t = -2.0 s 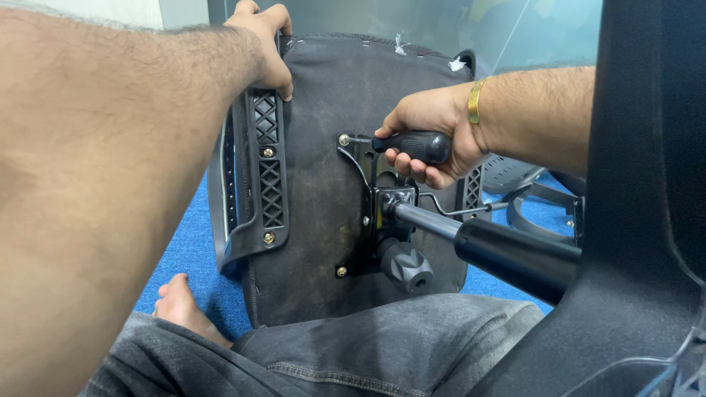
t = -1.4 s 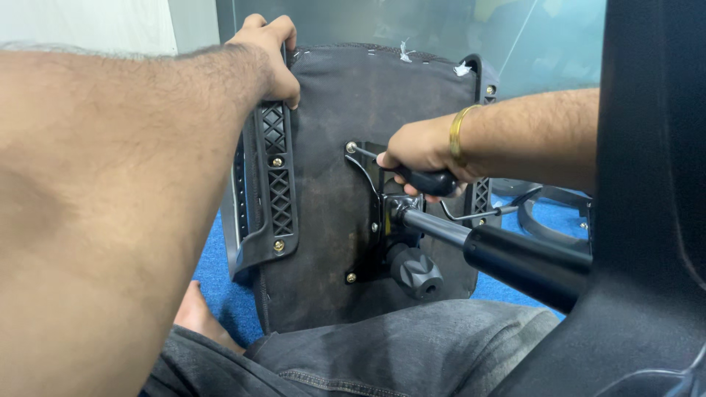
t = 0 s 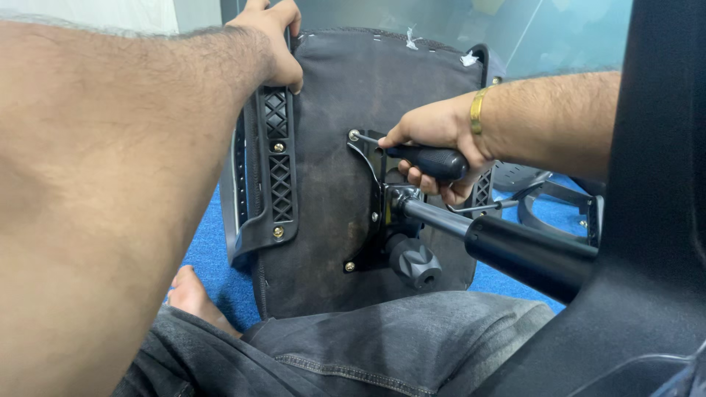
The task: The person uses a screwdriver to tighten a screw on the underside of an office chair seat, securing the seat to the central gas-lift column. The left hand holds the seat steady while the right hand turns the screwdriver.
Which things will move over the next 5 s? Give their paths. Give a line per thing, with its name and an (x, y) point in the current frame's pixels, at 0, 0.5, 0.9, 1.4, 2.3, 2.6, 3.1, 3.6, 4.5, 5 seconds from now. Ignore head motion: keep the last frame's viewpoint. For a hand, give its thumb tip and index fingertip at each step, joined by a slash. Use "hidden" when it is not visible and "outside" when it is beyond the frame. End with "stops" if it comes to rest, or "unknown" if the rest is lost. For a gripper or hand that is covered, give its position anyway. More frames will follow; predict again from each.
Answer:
left hand: (291, 94)/(289, 36) (293, 94)/(289, 35) (292, 95)/(291, 36) (292, 96)/(290, 36) (303, 78)/(281, 22) (305, 76)/(282, 20) (306, 76)/(283, 21) (304, 76)/(283, 19) (305, 75)/(284, 23) (305, 73)/(285, 25)
right hand: (383, 144)/(407, 162) (403, 165)/(434, 167) (385, 148)/(406, 165) (399, 155)/(404, 173) (383, 149)/(406, 165) (388, 153)/(409, 169) (399, 160)/(434, 176) (398, 151)/(423, 164) (395, 143)/(421, 160) (390, 142)/(412, 160)

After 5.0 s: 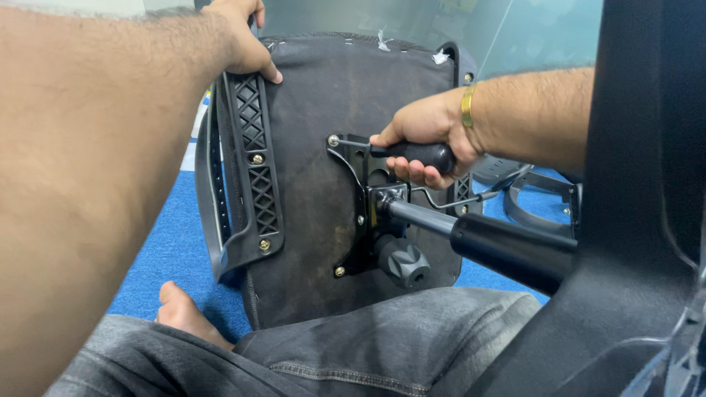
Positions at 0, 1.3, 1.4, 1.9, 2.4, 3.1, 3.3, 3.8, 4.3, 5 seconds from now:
right hand: (370, 144)/(393, 161) (380, 159)/(423, 172) (377, 157)/(413, 173) (380, 155)/(437, 168) (380, 152)/(425, 168) (380, 152)/(425, 170) (378, 150)/(425, 169) (379, 154)/(425, 169) (382, 147)/(407, 167) (380, 156)/(400, 180)

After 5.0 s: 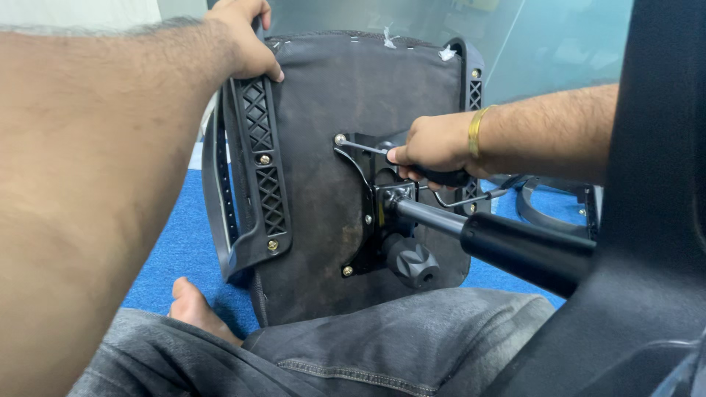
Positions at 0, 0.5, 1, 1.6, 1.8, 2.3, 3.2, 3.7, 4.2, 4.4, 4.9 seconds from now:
right hand: (386, 156)/(407, 180) (378, 156)/(398, 176) (388, 160)/(401, 176) (388, 165)/(418, 188) (378, 157)/(406, 177) (383, 156)/(407, 180) (394, 154)/(401, 173) (390, 158)/(406, 175) (387, 156)/(418, 168) (391, 151)/(423, 164) (390, 150)/(423, 165)

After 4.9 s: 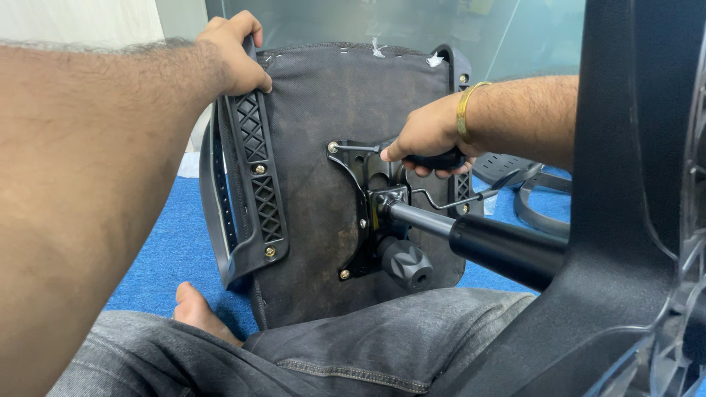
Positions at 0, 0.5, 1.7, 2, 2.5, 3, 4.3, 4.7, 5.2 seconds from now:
left hand: (269, 91)/(255, 48) (270, 90)/(255, 48) (271, 91)/(256, 48) (270, 91)/(255, 49) (270, 90)/(256, 51) (282, 95)/(268, 54) (269, 97)/(244, 59) (272, 98)/(251, 61) (277, 94)/(257, 62)
right hand: (381, 156)/(412, 170) (380, 155)/(411, 170) (397, 162)/(430, 160) (399, 155)/(432, 151) (401, 152)/(418, 150) (400, 163)/(432, 175) (385, 160)/(406, 172) (398, 157)/(415, 172) (399, 164)/(429, 177)

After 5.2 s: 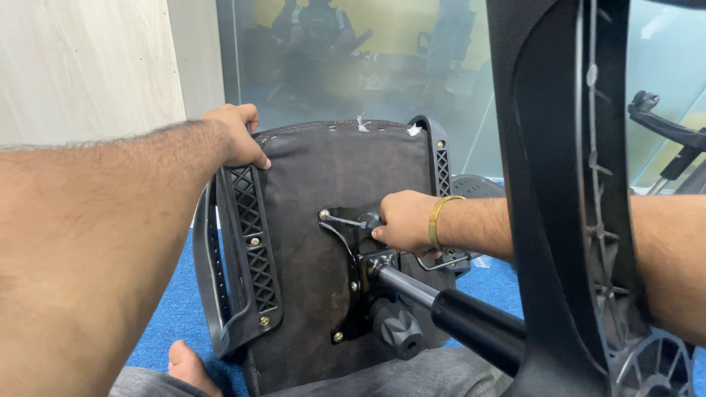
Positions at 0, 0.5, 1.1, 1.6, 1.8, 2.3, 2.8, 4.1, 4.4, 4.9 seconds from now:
black-handled screwdriver: (376, 225) (375, 225) (379, 230) (373, 220) (373, 221) (373, 221) (374, 226) (375, 233) (381, 237) (376, 240)
right hand: (379, 234)/(406, 245) (381, 240)/(399, 240) (367, 236)/(399, 252) (375, 224)/(406, 242) (375, 223)/(404, 240) (378, 222)/(408, 237) (373, 236)/(400, 243) (369, 239)/(404, 257) (366, 238)/(389, 255) (367, 240)/(394, 266)

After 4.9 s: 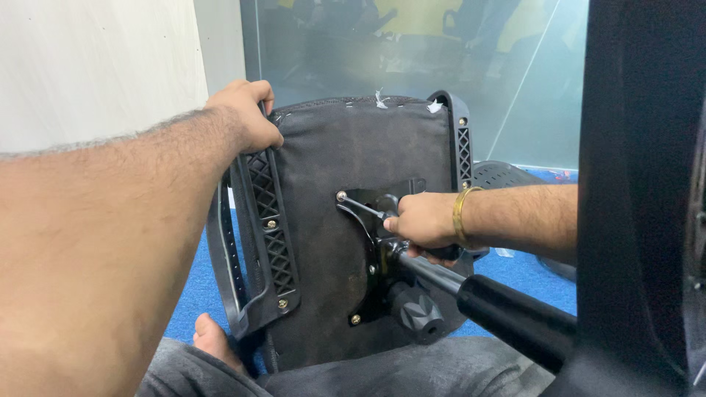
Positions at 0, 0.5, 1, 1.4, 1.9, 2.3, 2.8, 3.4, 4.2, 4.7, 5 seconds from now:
black-handled screwdriver: (396, 223) (402, 213) (395, 223) (397, 208) (396, 210) (398, 200) (405, 206) (405, 210) (402, 221) stops
left hand: (273, 145)/(263, 123) (274, 146)/(262, 119) (274, 143)/(265, 121) (273, 145)/(265, 121) (276, 145)/(265, 120) (271, 144)/(265, 121) (275, 145)/(263, 121) (275, 145)/(263, 122) (286, 130)/(263, 109) (272, 125)/(259, 111) (274, 126)/(264, 114)
right hand: (387, 222)/(415, 250) (387, 217)/(409, 235) (388, 226)/(412, 245) (391, 221)/(421, 235) (393, 220)/(422, 238) (400, 216)/(428, 221) (390, 213)/(411, 220) (388, 217)/(413, 226) (378, 219)/(403, 232) (386, 218)/(402, 235) (389, 221)/(399, 237)

